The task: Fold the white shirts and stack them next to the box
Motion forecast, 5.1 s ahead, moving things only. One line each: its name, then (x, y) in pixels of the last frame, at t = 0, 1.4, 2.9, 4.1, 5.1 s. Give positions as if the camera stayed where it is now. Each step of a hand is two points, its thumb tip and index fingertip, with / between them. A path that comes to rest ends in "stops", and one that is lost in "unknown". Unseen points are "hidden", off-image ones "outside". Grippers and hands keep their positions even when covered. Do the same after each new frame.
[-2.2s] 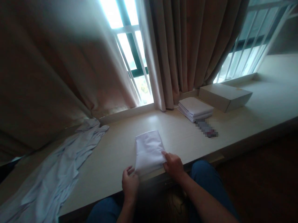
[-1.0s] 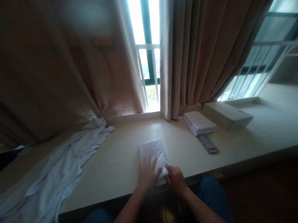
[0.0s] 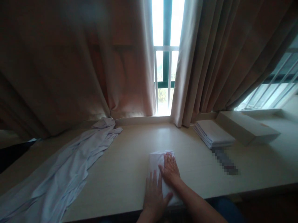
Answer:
left hand: (169, 195)/(161, 175) (159, 164)/(153, 156) (160, 164)/(153, 156) (161, 198)/(156, 197) (159, 204)/(169, 191)
right hand: (160, 165)/(165, 155) (161, 164)/(166, 155) (186, 194)/(187, 184) (186, 188)/(185, 184) (187, 190)/(180, 183)

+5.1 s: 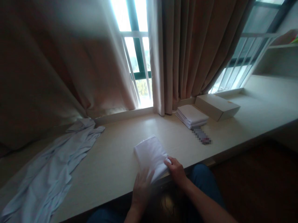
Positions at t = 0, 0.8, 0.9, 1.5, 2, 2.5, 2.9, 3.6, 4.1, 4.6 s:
folded white shirt: (152, 158) (150, 163) (149, 162) (150, 162) (152, 162) (152, 158) (157, 157) (156, 160) (157, 161) (157, 162)
left hand: (146, 183)/(155, 171) (156, 148)/(156, 141) (157, 147)/(156, 141) (157, 147)/(155, 140) (159, 149)/(156, 141) (158, 179)/(157, 161) (156, 184)/(159, 161) (158, 171)/(153, 158) (158, 169)/(152, 156) (151, 151)/(150, 143)
right hand: (170, 166)/(164, 162) (170, 164)/(171, 162) (171, 164)/(171, 163) (174, 164)/(173, 164) (171, 163)/(170, 162) (172, 167)/(173, 169) (160, 168)/(161, 154) (157, 162)/(158, 151) (152, 151)/(156, 140) (152, 150)/(154, 141)

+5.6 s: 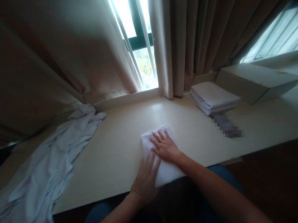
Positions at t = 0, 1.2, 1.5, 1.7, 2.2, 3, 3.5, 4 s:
right hand: (152, 149)/(150, 137) (147, 159)/(147, 153) (141, 164)/(143, 151) (137, 160)/(140, 147) (135, 163)/(136, 146) unknown

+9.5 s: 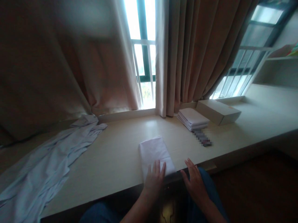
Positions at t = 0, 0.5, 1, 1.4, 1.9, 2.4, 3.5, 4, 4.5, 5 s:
folded white shirt: (156, 158) (160, 162) (159, 163) (155, 182) (149, 161) (151, 164) (153, 162) (157, 166) stops
left hand: (159, 175)/(165, 163) (158, 181)/(167, 170) (151, 164)/(151, 156) (146, 195)/(145, 186) (149, 178)/(144, 174) (159, 185)/(159, 192) (150, 178)/(152, 167) (154, 178)/(154, 164) (148, 152)/(149, 147) (148, 153)/(150, 145)
right hand: (183, 172)/(185, 162) (185, 170)/(183, 165) (184, 159)/(172, 162) (174, 166)/(172, 163) (169, 144)/(170, 139) (162, 163)/(163, 154) (129, 167)/(132, 153) (145, 149)/(149, 141) (150, 145)/(152, 140) (150, 145)/(151, 140)

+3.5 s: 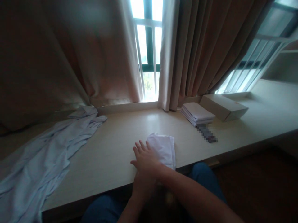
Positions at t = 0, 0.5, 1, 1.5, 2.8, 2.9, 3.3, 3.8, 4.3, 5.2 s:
left hand: (154, 174)/(156, 162) (159, 173)/(158, 160) (152, 147)/(152, 141) (151, 148)/(153, 140) (151, 145)/(147, 138) (151, 145)/(147, 138) (157, 141)/(153, 134) (158, 141)/(155, 135) (158, 141)/(155, 134) (155, 177)/(161, 165)
right hand: (133, 162)/(135, 147) (148, 144)/(153, 136) (153, 140)/(155, 135) (153, 139)/(154, 135) (158, 144)/(160, 135) stops

